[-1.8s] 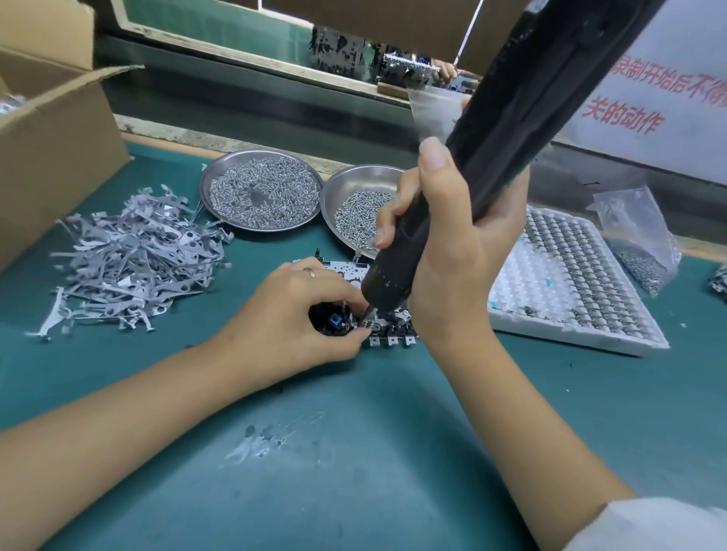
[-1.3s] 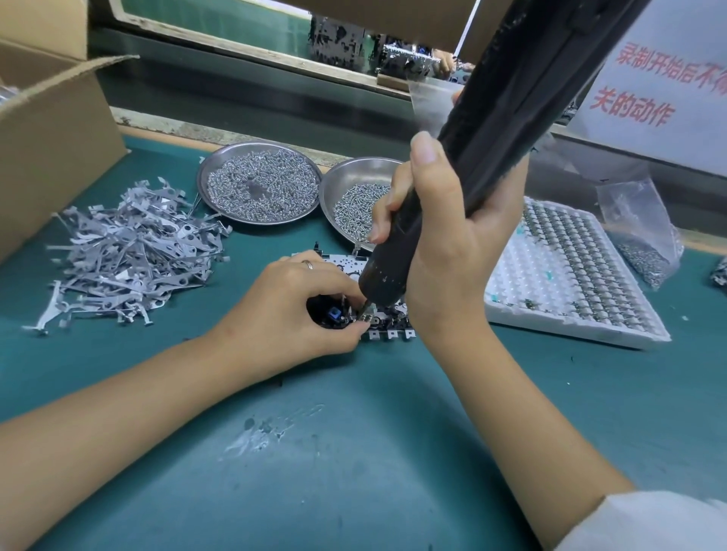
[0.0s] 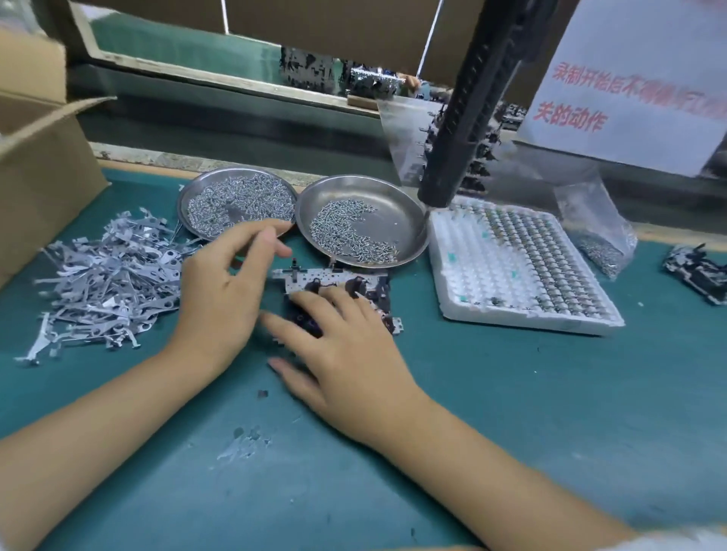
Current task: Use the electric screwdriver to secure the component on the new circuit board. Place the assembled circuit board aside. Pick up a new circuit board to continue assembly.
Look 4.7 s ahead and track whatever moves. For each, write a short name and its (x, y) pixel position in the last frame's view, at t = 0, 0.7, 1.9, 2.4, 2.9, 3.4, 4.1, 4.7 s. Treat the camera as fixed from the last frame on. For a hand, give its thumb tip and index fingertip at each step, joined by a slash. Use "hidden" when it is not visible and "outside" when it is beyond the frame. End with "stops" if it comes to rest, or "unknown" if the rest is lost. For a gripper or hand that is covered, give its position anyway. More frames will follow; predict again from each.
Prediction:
black electric screwdriver: (483, 80) (483, 80) (496, 31) (520, 39) (531, 35) stops
black and silver circuit board: (338, 301) (697, 372) (697, 372) hidden hidden hidden hidden hidden
black and silver circuit board: hidden hidden (481, 125) (380, 108) (328, 317) (322, 312) (334, 313) (332, 310)
left hand: (269, 226)/(293, 221) (290, 238)/(311, 238) (473, 123)/(471, 115) (327, 121)/(337, 107) (314, 357)/(304, 339) (193, 259)/(203, 247) (353, 299)/(364, 246) (333, 298)/(332, 275)
right hand: (280, 347)/(278, 312) (618, 424)/(608, 380) (392, 279)/(410, 229) (404, 273)/(424, 224) (334, 356)/(328, 302) (339, 343)/(328, 289) (350, 293)/(344, 281) (357, 297)/(355, 286)

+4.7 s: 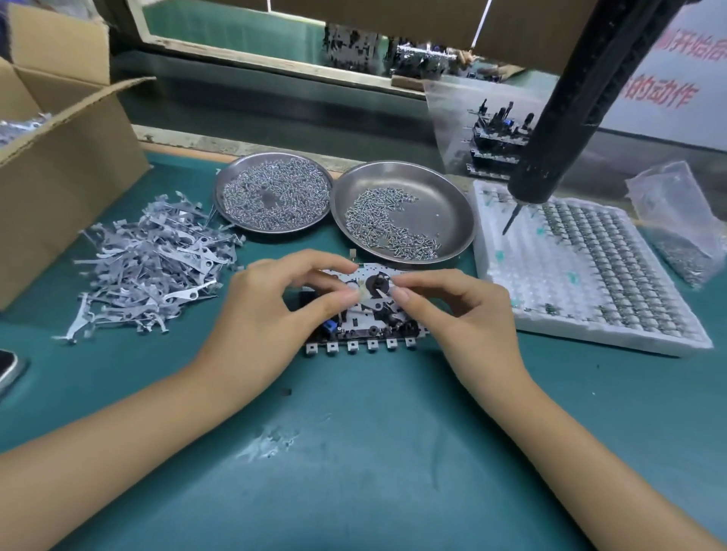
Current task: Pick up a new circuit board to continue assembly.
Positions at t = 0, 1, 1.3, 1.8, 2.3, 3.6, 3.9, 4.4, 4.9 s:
small flat metal lever: (381, 295) (368, 309) (366, 313) (389, 309) (396, 310) stops
left hand: (364, 297)/(364, 270) (364, 316)/(366, 284) (361, 319)/(367, 289) (373, 329)/(379, 284) (291, 205)/(294, 206) (297, 194)/(293, 194) (343, 238)/(350, 223) (368, 252)/(369, 239) (383, 256)/(379, 236)
right hand: (390, 295)/(389, 283) (383, 316)/(366, 304) (373, 330)/(368, 314) (408, 285)/(392, 292) (411, 280)/(404, 293) (412, 279)/(403, 292) (411, 237)/(407, 210) (411, 230)/(407, 228) (404, 240)/(407, 236)

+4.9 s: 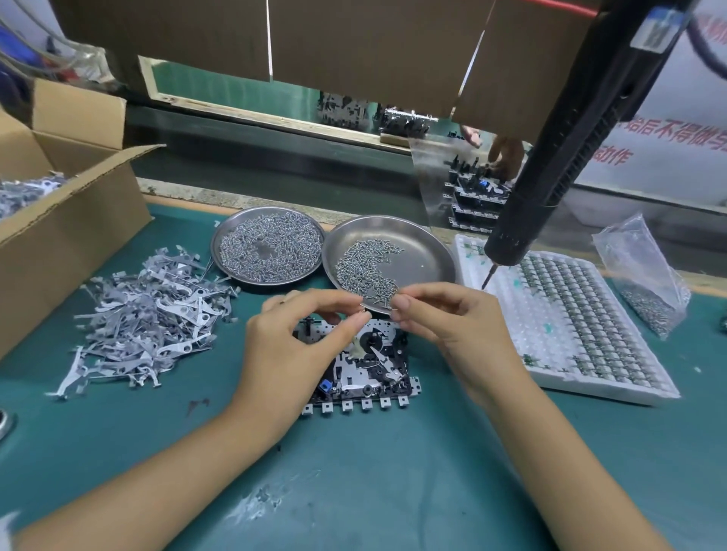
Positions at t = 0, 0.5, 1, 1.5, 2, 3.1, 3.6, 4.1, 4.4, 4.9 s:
small green component: hidden hidden hidden hidden (553, 285) (397, 318) (389, 330) (384, 331) (378, 345) (349, 389)
left hand: (372, 315)/(368, 298) (381, 326)/(375, 300) (386, 328)/(379, 301) (392, 334)/(390, 307) (362, 312)/(368, 298) (380, 325)/(387, 303) (388, 335)/(393, 319) (389, 335)/(389, 301) (388, 352)/(387, 307) (329, 322)/(344, 317)
right hand: (391, 299)/(393, 294) (384, 318)/(377, 325) (381, 315)/(374, 330) (377, 324)/(378, 322) (563, 296)/(544, 280) (398, 330)/(398, 305) (391, 337)/(385, 316) (385, 342)/(379, 323) (380, 351)/(377, 329) (357, 389)/(348, 380)

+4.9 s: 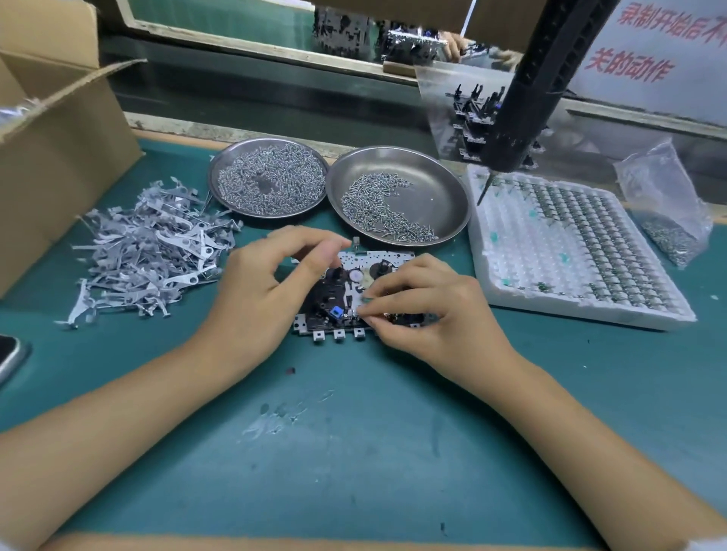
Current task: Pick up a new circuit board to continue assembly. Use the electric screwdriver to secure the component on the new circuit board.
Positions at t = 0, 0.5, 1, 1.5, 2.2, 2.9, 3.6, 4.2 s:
black electric screwdriver: (551, 68) (551, 68) (551, 68) outside (476, 89) (469, 103) (513, 95) (514, 77)
small green component: (360, 315) (362, 313) (371, 307) (371, 304) (366, 308) (366, 311) (368, 307) (369, 302)
left hand: (338, 242)/(354, 239) (373, 325)/(377, 281) (373, 322)/(377, 299) (378, 321)/(384, 301) (374, 323)/(375, 300) (372, 322)/(373, 301) (373, 322)/(380, 299) (376, 306)/(380, 281)
right hand: (369, 315)/(359, 306) (370, 318)/(361, 305) (451, 229)/(450, 195) (469, 21)/outside (394, 142)/(435, 129) (385, 149)/(431, 130) (422, 132)/(458, 128) (473, 169)/(520, 130)

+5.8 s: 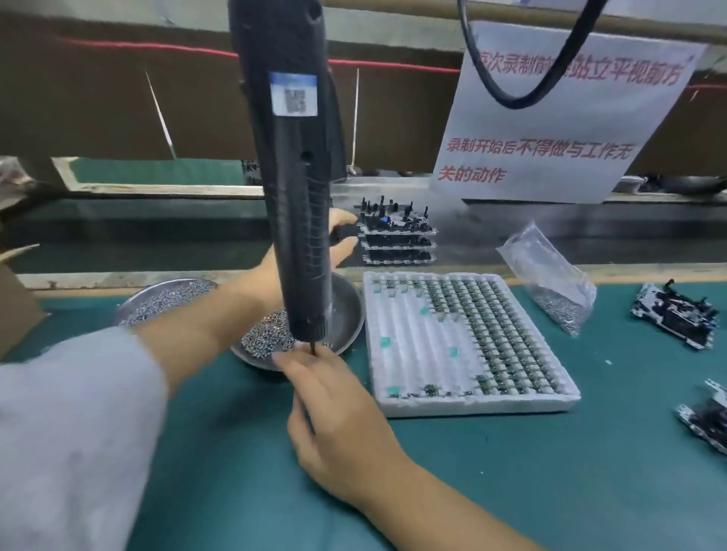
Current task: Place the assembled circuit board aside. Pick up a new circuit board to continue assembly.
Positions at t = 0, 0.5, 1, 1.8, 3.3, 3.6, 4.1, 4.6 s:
black electric screwdriver: (290, 148) (366, 155) (356, 159) (297, 165) stops
black and silver circuit board: (395, 220) (355, 213) (320, 207) (234, 443) (233, 433) (230, 435) (230, 437) (236, 435)
right hand: (305, 390)/(287, 348) (322, 372)/(311, 336) (325, 376)/(314, 335) (243, 476)/(245, 434) (270, 415)/(257, 404) (268, 427)/(250, 418) (260, 438)/(249, 422) (261, 440)/(247, 424)

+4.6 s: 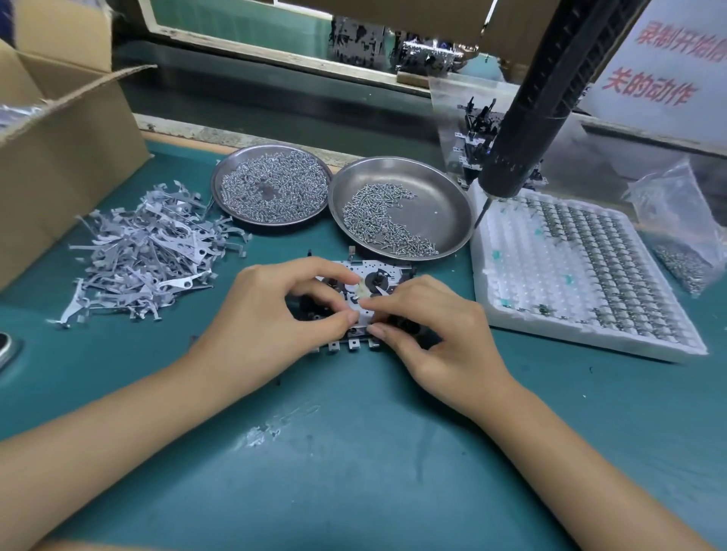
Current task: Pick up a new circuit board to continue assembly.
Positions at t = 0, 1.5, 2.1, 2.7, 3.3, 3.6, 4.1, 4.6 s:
small flat metal lever: (363, 304) (386, 294) (390, 299) stops
left hand: (360, 314)/(366, 282) (273, 170)/(263, 186) (319, 231)/(320, 252) (351, 244)/(354, 229) (366, 250)/(366, 241) (371, 255)/(369, 233) (377, 261)/(370, 235) (363, 247)/(371, 224)
right hand: (374, 317)/(364, 299) (398, 291)/(379, 278) (405, 230)/(399, 208) (411, 226)/(402, 215) (416, 230)/(405, 218) (392, 232)/(401, 208) (376, 251)/(387, 223) (436, 231)/(422, 216)

